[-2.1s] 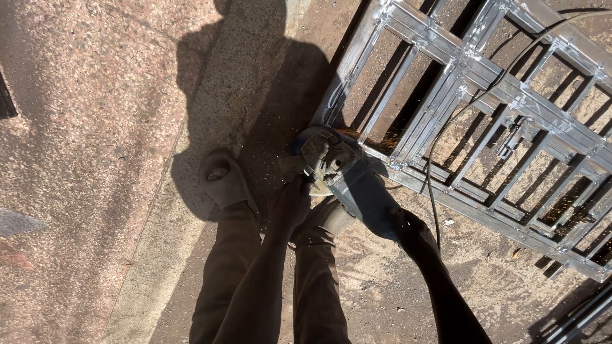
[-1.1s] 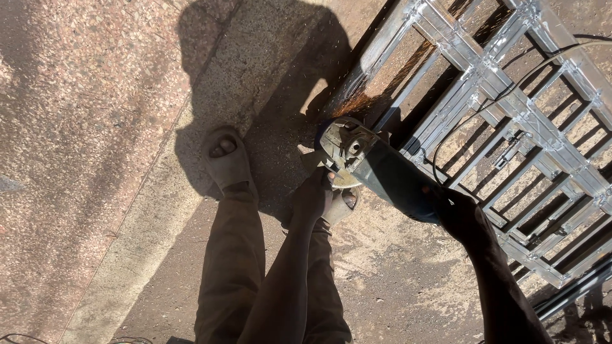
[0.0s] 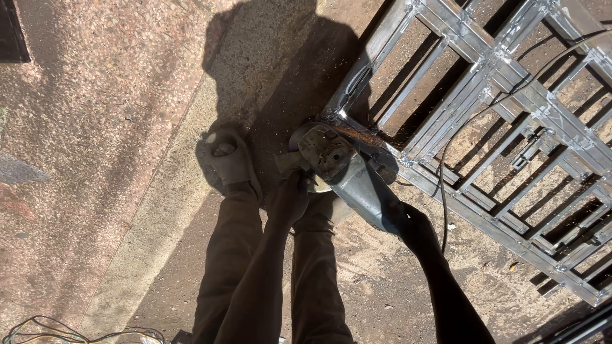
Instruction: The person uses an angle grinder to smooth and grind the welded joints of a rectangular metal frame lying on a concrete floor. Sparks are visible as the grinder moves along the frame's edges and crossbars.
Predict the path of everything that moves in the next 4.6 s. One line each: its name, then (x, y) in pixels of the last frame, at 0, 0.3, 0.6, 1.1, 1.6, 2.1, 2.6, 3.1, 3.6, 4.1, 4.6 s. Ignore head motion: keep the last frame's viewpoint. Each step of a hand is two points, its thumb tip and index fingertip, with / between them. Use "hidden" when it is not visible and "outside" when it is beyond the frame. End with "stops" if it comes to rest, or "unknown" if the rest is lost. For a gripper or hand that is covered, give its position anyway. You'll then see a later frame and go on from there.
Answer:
teal corded angle grinder: (352, 177) (357, 172) (367, 162) (364, 158) (359, 177) (366, 177) (359, 176) (359, 185) (360, 171) (373, 184) (409, 203)
left hand: (307, 180)/(304, 178) (309, 165)/(309, 168) (323, 163)/(322, 165) (316, 161)/(317, 161) (320, 168)/(313, 168) (325, 164)/(317, 164) (311, 165)/(309, 168) (321, 167)/(315, 167) (316, 146)/(307, 153) (334, 161)/(324, 163) (365, 182)/(353, 181)
right hand: (387, 203)/(389, 204) (399, 198)/(402, 201) (415, 192)/(416, 206) (413, 183)/(415, 205) (395, 208)/(393, 214) (401, 212)/(395, 217) (393, 208)/(386, 223) (385, 226)/(374, 231) (388, 215)/(380, 224) (399, 221)/(388, 244) (449, 246)/(435, 270)

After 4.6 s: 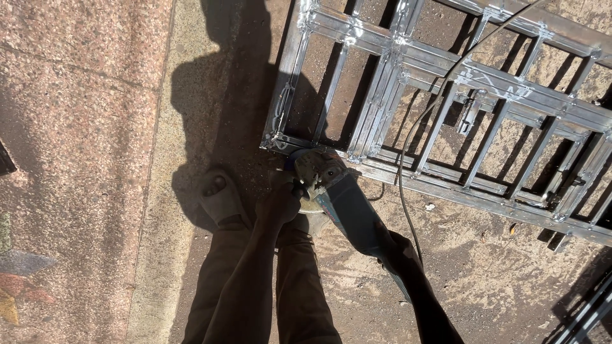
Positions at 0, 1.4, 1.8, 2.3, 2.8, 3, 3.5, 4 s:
teal corded angle grinder: (341, 198) (325, 188) (343, 191) (344, 186) (337, 189) (330, 196) (326, 201) (326, 181)
left hand: (299, 190)/(294, 192) (285, 178)/(281, 179) (302, 185)/(300, 187) (302, 181)/(301, 184) (296, 173)/(293, 169) (288, 186)/(286, 186) (291, 181)/(287, 180) (286, 165)/(280, 170)
right hand: (380, 228)/(377, 254) (360, 221)/(357, 225) (379, 223)/(378, 235) (381, 215)/(380, 230) (363, 224)/(362, 232) (364, 227)/(364, 231) (356, 235)/(352, 241) (358, 225)/(354, 229)

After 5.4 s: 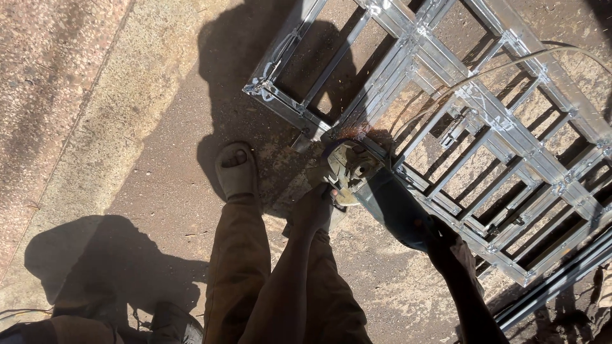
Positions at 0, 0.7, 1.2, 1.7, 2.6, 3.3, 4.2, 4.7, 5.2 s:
teal corded angle grinder: (379, 191) (376, 191) (366, 191) (363, 188) (374, 181) (372, 190) (363, 193) (379, 189) (392, 185)
left hand: (334, 191)/(333, 190) (331, 186)/(327, 186) (321, 183)/(316, 180) (321, 181)/(316, 180) (329, 177)/(325, 181) (326, 184)/(323, 187) (326, 174)/(314, 176) (339, 184)/(334, 184) (345, 191)/(341, 189)
right hand: (419, 226)/(430, 219) (410, 217)/(417, 218) (398, 220)/(403, 221) (402, 215)/(398, 222) (423, 201)/(423, 211) (411, 216)/(410, 224) (395, 231)/(387, 231) (412, 217)/(414, 218) (430, 207)/(443, 209)

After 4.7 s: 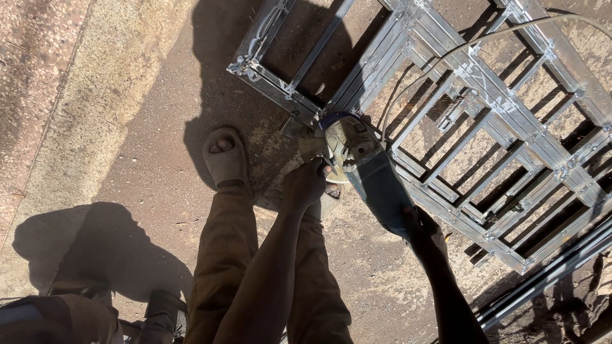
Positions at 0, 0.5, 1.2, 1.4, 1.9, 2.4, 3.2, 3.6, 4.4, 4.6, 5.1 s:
teal corded angle grinder: (370, 173) (383, 168) (390, 159) (383, 166) (364, 171) (349, 181) (352, 180) (335, 176) (351, 183) (354, 182) (369, 175)
left hand: (328, 168)/(323, 168) (335, 175)/(332, 173) (340, 169)/(341, 168) (337, 169)/(329, 188) (319, 165)/(316, 162) (305, 175)/(300, 174) (310, 169)/(307, 168) (293, 164)/(287, 163) (307, 177)/(302, 176) (314, 171)/(308, 171) (324, 167)/(322, 165)
right hand: (404, 202)/(407, 203) (422, 190)/(437, 193) (431, 182)/(445, 177) (428, 190)/(435, 189) (402, 200)/(405, 202) (385, 208)/(384, 211) (386, 212)/(380, 220) (365, 206)/(360, 213) (385, 213)/(376, 228) (384, 217)/(374, 223) (406, 204)/(408, 208)

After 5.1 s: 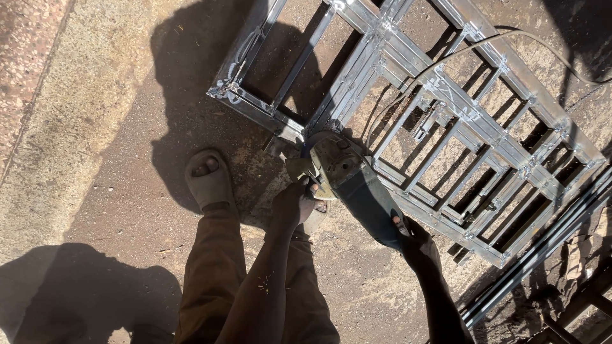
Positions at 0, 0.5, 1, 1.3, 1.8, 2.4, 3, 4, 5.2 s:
teal corded angle grinder: (358, 188) (359, 189) (351, 192) (338, 198) (333, 193) (383, 216) (444, 319) (425, 239) (418, 228)
left hand: (313, 183)/(310, 180) (314, 182)/(312, 184) (307, 186)/(302, 189) (298, 190)/(290, 189) (303, 171)/(291, 174) (358, 204)/(341, 202) (466, 324)/(442, 326) (401, 232)/(382, 230) (393, 223)/(380, 226)
right hand: (396, 214)/(397, 217) (397, 219)/(395, 225) (389, 218)/(390, 225) (371, 229)/(366, 226) (361, 225)/(351, 227) (415, 255)/(407, 250) (425, 288)/(416, 286) (452, 269)/(440, 265) (443, 254)/(434, 251)

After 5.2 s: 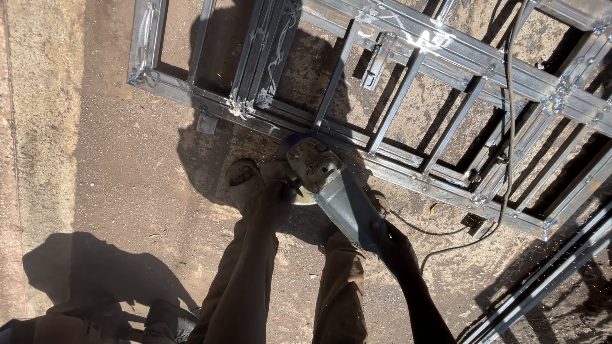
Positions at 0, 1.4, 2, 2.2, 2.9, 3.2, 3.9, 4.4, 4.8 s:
teal corded angle grinder: (337, 192) (333, 189) (336, 188) (329, 194) (344, 193) (373, 211) (396, 220) (399, 222) (405, 222)
left hand: (292, 188)/(289, 193) (290, 182)/(286, 185) (287, 174)/(285, 175) (285, 181)/(282, 183) (300, 184)/(293, 180) (334, 198)/(327, 194) (355, 203)/(343, 203) (355, 212)/(348, 215) (360, 209)/(352, 205)
right hand: (370, 222)/(374, 220) (365, 220)/(369, 221) (368, 222)/(367, 228) (362, 228)/(366, 229) (383, 246)/(384, 234) (404, 252)/(404, 251) (429, 259)/(418, 277) (432, 260)/(419, 266) (439, 260)/(425, 263)

